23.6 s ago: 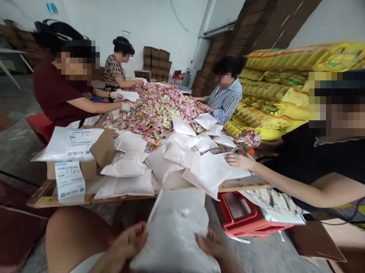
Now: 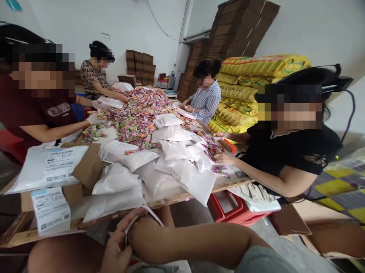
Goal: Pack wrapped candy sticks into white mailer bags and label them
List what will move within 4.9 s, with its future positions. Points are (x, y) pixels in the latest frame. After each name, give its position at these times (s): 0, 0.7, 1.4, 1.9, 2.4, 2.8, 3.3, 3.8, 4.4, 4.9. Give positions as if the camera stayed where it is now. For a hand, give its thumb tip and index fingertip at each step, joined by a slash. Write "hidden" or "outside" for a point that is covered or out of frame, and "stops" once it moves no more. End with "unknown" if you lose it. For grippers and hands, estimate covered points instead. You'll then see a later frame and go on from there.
bunch of wrapped candy sticks: hidden (142, 233) (121, 258) outside (140, 258) (142, 263) (145, 271) outside hidden hidden
white mailer bag: (143, 226) (140, 238) (119, 262) outside (142, 266) outside outside outside outside outside
left hand: (138, 236)/(139, 210) (129, 236)/(130, 214) (108, 260)/(116, 234) (117, 253)/(130, 231) outside outside outside outside outside outside
right hand: (134, 245)/(136, 245) (226, 201)/(219, 189) (147, 238)/(150, 248) (135, 248)/(139, 248) (144, 269)/outside outside outside (227, 232)/(224, 229) outside outside

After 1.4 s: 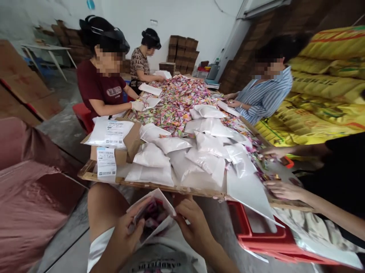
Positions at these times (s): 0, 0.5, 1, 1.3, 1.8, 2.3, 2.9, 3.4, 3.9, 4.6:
bunch of wrapped candy sticks: (153, 215) (157, 235) (167, 222) (169, 227) (171, 234) (173, 242) hidden hidden hidden hidden
white mailer bag: (151, 217) (159, 230) (168, 229) (171, 244) (172, 244) (173, 245) (151, 250) (160, 255) (208, 185) (195, 175)
filled white mailer bag: (152, 156) (152, 156) (152, 156) (152, 156) (152, 156) (152, 156) (152, 156) (152, 156) (147, 155) (153, 166)
left hand: (144, 212)/(150, 196) (155, 208)/(166, 197) (153, 248)/(158, 242) (156, 259)/(156, 267) (153, 259)/(148, 258) (152, 247)/(147, 253) (124, 263)/(120, 271) (139, 260)/(139, 266) (160, 161)/(167, 161) (151, 177)/(152, 159)
right hand: (175, 209)/(177, 219) (167, 211)/(170, 213) (172, 232)/(174, 248) (164, 269)/(163, 269) outside/(151, 265) (261, 245)/(257, 240) (182, 255)/(183, 262) (176, 251)/(175, 259) (207, 190)/(201, 193) (178, 170)/(179, 160)

